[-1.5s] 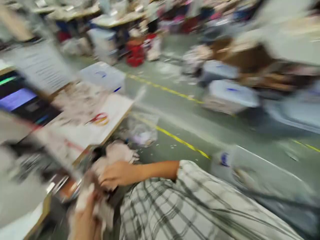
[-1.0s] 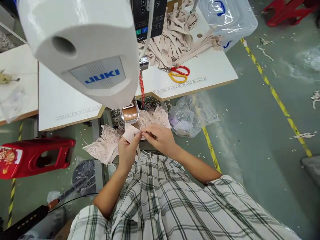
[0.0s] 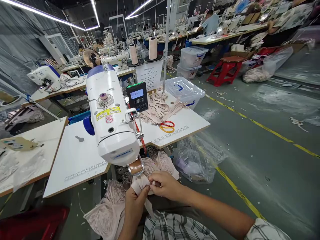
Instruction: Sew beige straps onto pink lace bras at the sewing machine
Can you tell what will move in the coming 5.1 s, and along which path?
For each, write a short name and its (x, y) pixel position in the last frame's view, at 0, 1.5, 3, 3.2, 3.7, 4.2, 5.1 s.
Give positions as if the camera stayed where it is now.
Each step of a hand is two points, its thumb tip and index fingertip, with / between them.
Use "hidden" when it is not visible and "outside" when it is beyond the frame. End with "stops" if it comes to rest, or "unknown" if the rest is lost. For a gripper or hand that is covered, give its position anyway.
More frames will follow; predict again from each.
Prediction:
pink lace bra: (143, 183) (151, 187) (138, 174) stops
left hand: (149, 187)/(151, 187) (152, 184)/(150, 186) (140, 186)/(137, 172) (140, 187)/(138, 171) (141, 185)/(140, 169) (140, 184)/(139, 169) (141, 178)/(135, 166)
right hand: (153, 188)/(152, 189) (154, 184)/(154, 186) (142, 166)/(140, 165) (143, 165)/(141, 167) (143, 164)/(142, 165) (146, 168)/(141, 167) unknown

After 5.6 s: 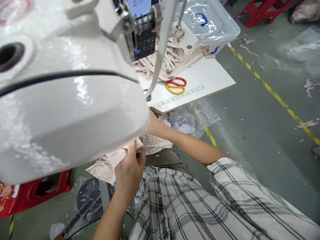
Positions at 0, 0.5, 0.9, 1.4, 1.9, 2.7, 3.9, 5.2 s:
pink lace bra: (136, 146) (138, 144) (139, 145) (154, 147) (149, 151) (149, 149) (145, 162) (142, 161)
red and yellow scissors: (173, 85) (173, 85) (173, 85) (173, 85) (173, 85) (173, 85) (179, 103) (165, 163)
left hand: (140, 150)/(130, 136) (141, 153)/(132, 136) (140, 155)/(128, 138) (169, 177)/(160, 157) (149, 153)/(150, 163) (147, 154)/(149, 163) (128, 165)/(131, 169) (132, 160)/(133, 167)
right hand: (129, 118)/(123, 111) (135, 118)/(134, 108) (143, 127)/(143, 124) (160, 145)/(160, 148) (152, 153)/(154, 155) (149, 155)/(148, 154) (182, 107)/(185, 103) (165, 178)/(157, 164)

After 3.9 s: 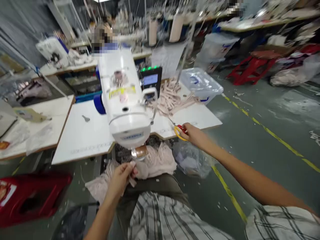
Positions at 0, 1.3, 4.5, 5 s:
pink lace bra: (147, 165) (145, 166) (141, 156) (141, 157)
red and yellow scissors: (179, 131) (165, 181) hidden hidden
left hand: (135, 163)/(136, 170) (138, 163)/(137, 171) (143, 162)/(139, 148) (142, 161)/(139, 150)
right hand: (179, 132)/(181, 130) (162, 187)/(156, 173) unknown

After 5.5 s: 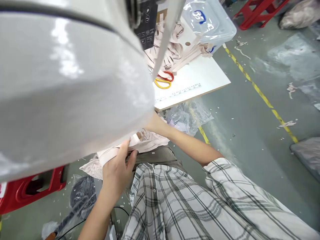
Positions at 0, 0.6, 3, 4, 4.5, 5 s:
pink lace bra: (134, 142) (133, 143) (153, 137) (152, 131) stops
pink lace bra: (93, 167) (93, 167) (93, 167) (92, 179) hidden (226, 182)
left hand: (133, 151)/(127, 136) (133, 152)/(127, 137) (142, 153)/(140, 141) (99, 180)/(103, 184) (149, 162)/(151, 162) (158, 146)/(157, 154)
right hand: (128, 116)/(126, 114) (137, 115)/(136, 114) (188, 122)/(191, 121) (113, 149)/(114, 145) (158, 195)/(159, 201) (160, 73)/(162, 69)

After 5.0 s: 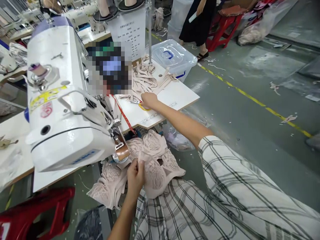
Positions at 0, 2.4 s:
pink lace bra: (158, 173) (124, 172)
left hand: (143, 160)/(144, 168) (120, 159)/(124, 154)

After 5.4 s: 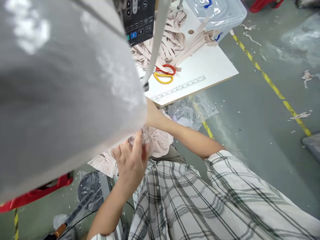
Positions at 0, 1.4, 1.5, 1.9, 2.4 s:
pink lace bra: (142, 143) (136, 148) (137, 148) (178, 177) (159, 147)
beige strap: hidden hidden hidden (149, 140) (196, 116)
left hand: (145, 145)/(141, 131) (122, 138)/(118, 139) (122, 137)/(117, 136) (166, 167)/(168, 162) (129, 155)/(127, 156)
right hand: (128, 109)/(127, 109) (130, 110)/(127, 107) (130, 110)/(126, 107) (145, 128)/(148, 127) (218, 90)/(220, 99)

